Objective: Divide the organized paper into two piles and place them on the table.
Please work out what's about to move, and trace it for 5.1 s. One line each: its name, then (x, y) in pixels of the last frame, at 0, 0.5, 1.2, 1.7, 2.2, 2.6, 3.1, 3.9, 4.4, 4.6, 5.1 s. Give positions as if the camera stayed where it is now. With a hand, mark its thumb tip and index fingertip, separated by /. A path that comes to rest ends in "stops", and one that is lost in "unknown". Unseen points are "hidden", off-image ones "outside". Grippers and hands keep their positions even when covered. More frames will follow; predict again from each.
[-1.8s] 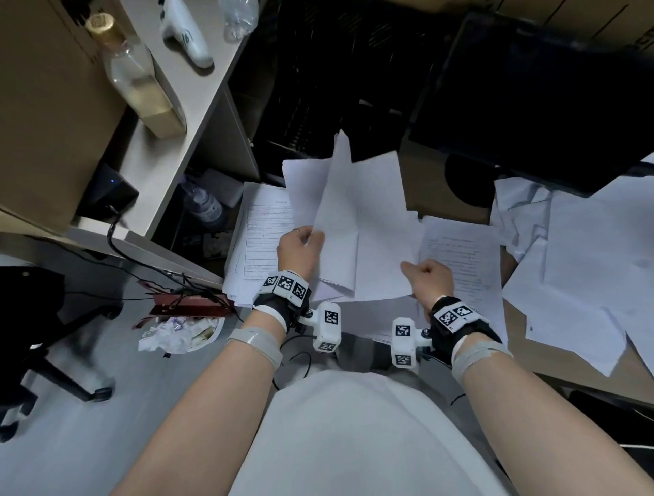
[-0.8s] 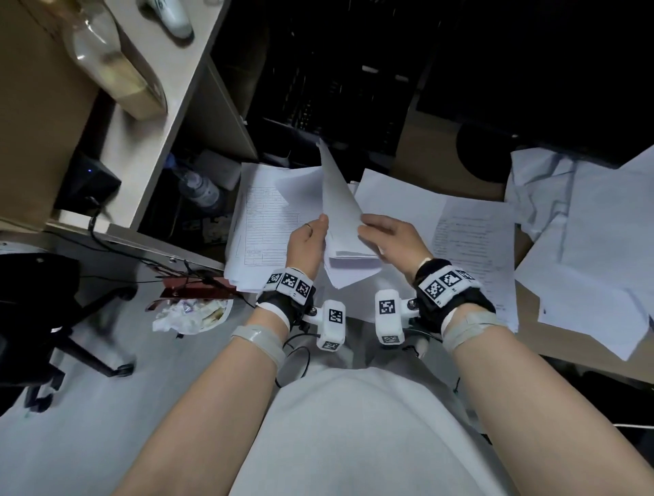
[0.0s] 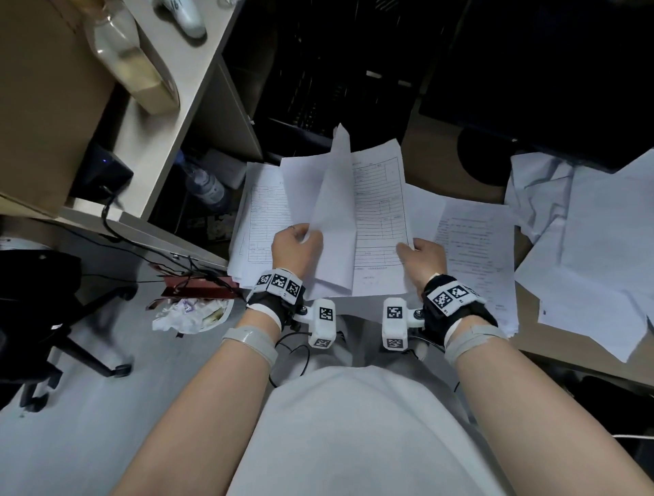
sheet with printed table: (376, 220) (311, 228) (284, 227) stops
blank white sheet: hidden hidden hidden (343, 221) (329, 203) (357, 208) (405, 238) (380, 232) stops
sheet with printed text: (317, 210) (246, 226) (269, 204) (290, 202) (252, 196) (287, 187) (331, 216) (425, 235) (492, 272) (496, 268) (482, 259)
left hand: (316, 233)/(322, 230) (247, 242)/(252, 252) (283, 235)/(268, 248) (283, 229)/(284, 239) (254, 218)/(258, 226) (282, 203)/(281, 208) (305, 232)/(313, 225) (383, 223)/(392, 219) (463, 245)/(455, 245) (476, 249)/(465, 250) (470, 256)/(459, 252)
right hand: (401, 248)/(394, 256) (334, 248)/(345, 257) (304, 213)/(317, 212) (352, 220)/(351, 228) (365, 222)/(368, 235) (378, 232)/(371, 238) (409, 265)/(437, 254) (443, 247)/(439, 253) (538, 292)/(531, 294) (537, 280)/(530, 285) (504, 258)/(511, 260)

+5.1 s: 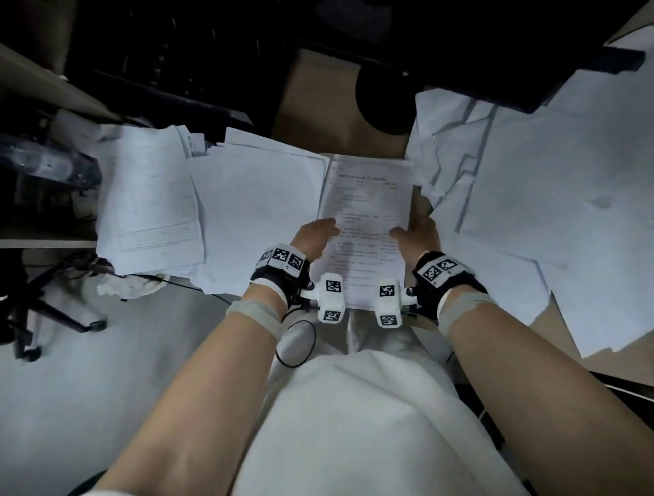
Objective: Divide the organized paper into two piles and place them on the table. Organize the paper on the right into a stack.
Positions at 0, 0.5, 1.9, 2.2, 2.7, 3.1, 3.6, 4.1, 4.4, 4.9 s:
sheet with printed text: (366, 230) (356, 229) (346, 228) stops
bundle of loose white papers: (536, 199) (536, 199) (547, 183) (582, 244) (573, 246) (562, 260) (487, 259) (502, 290) (498, 287) (505, 275)
left hand: (338, 232)/(336, 225) (319, 218)/(305, 205) (509, 218)/(476, 209) (554, 232)/(546, 239) (541, 236)/(531, 244) (543, 236)/(528, 234) (454, 245)/(401, 237) (487, 258)/(452, 238) (499, 251)/(438, 236) (482, 233)/(431, 222)
right hand: (387, 230)/(408, 228) (372, 229)/(399, 238) (564, 239)/(564, 241) outside (603, 232)/(645, 240) (579, 265)/(583, 261) (516, 240)/(538, 213) (522, 285)/(546, 269) (514, 297)/(526, 292) (542, 286)/(554, 294)

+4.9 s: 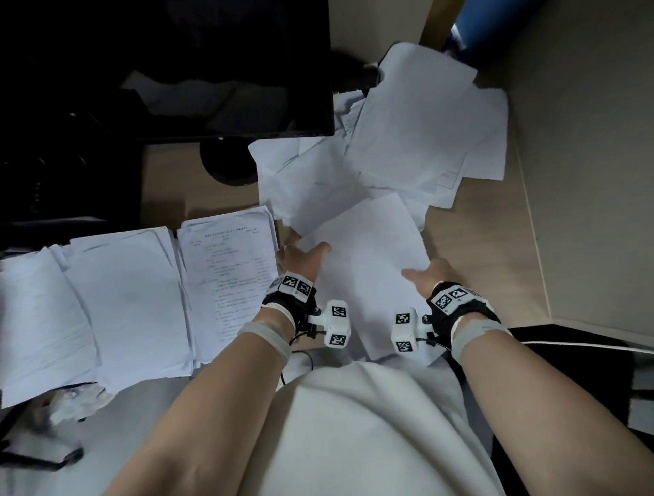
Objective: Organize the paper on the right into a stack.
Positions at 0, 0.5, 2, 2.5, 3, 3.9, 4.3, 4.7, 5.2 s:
bundle of loose white papers: (373, 271) (365, 242) (448, 192) (444, 219) (427, 254) (389, 223) (420, 229) (398, 228) (452, 237)
left hand: (328, 244)/(294, 248) (344, 250)/(315, 256) (385, 167)/(385, 158) (374, 255)/(382, 244) (340, 246)/(339, 243) (349, 216)/(338, 213) (368, 226)/(344, 203) (352, 239)/(329, 228) (397, 213)/(395, 203)
right hand: (406, 270)/(421, 273) (376, 253)/(412, 249) (474, 200)/(477, 213) (471, 226)/(471, 219) (469, 267)/(477, 266) (407, 233)/(430, 236) (426, 253)/(466, 259) (401, 249)/(425, 258) (437, 261)/(437, 278)

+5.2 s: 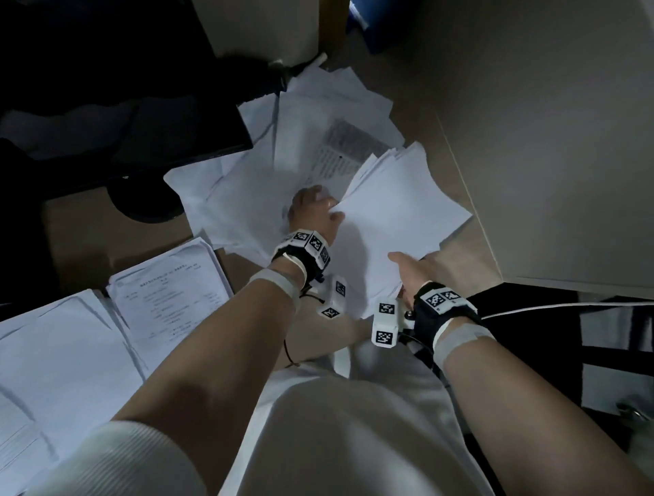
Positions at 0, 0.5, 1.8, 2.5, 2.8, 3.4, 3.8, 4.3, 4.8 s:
bundle of loose white papers: (396, 225) (389, 211) (363, 195) (329, 173) (327, 172) (375, 179) (388, 199) (363, 224) (332, 230)
left hand: (338, 214)/(334, 203) (341, 214)/(311, 191) (325, 217)/(316, 215) (301, 201)/(272, 187) (286, 198)/(246, 169) (341, 191)/(319, 167) (339, 214)/(323, 204) (335, 260)/(323, 261) (329, 266)/(307, 266)
right hand: (387, 252)/(392, 266) (380, 245)/(389, 261) (372, 211)/(391, 229) (354, 188)/(373, 192) (349, 184)/(373, 203) (386, 196)/(414, 204) (395, 219)/(414, 223) (410, 226)/(418, 194) (389, 232)/(420, 212)

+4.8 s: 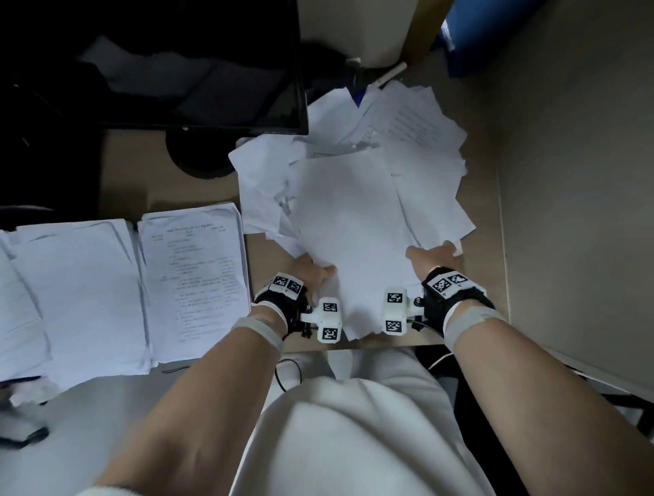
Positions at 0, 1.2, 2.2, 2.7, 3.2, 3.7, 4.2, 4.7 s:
bundle of loose white papers: (358, 235) (429, 216) (421, 217) (359, 227) (316, 216) (315, 214) (321, 221) (354, 249)
left hand: (344, 268)/(323, 262) (382, 229)/(375, 224) (371, 215)/(365, 201) (347, 254)/(337, 263) (340, 255)/(340, 265) (317, 243)/(318, 261) (322, 243)/(314, 262) (341, 255)/(316, 264)
right hand: (412, 255)/(449, 245) (431, 248)/(433, 254) (414, 246)/(422, 267) (390, 231)/(401, 232) (364, 188)/(364, 174) (356, 188)/(378, 154) (353, 217)/(387, 198) (362, 264)/(380, 261)

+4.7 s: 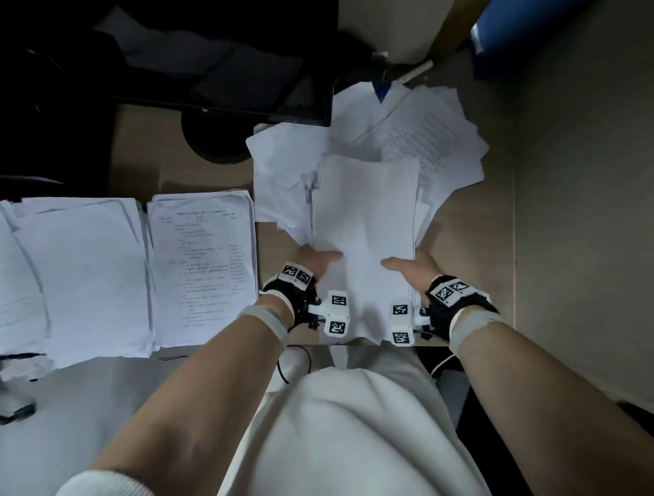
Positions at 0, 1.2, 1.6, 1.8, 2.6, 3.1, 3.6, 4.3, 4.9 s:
bundle of loose white papers: (366, 245) (367, 138) (338, 175) (342, 171) (351, 184) (349, 174) (354, 189) (354, 183) (374, 118)
left hand: (353, 251)/(325, 258) (286, 182)/(281, 161) (298, 177)/(284, 149) (296, 173)/(294, 156) (275, 170)/(272, 158) (276, 183)/(277, 178) (280, 168)/(279, 164) (278, 183)/(276, 182) (325, 167)/(312, 130)
right hand: (375, 261)/(392, 259) (424, 178)/(431, 155) (374, 189)/(387, 173) (375, 184)/(380, 187) (406, 178)/(408, 174) (394, 186)/(399, 184) (404, 193)/(409, 186) (401, 183)/(404, 181) (427, 138)/(433, 143)

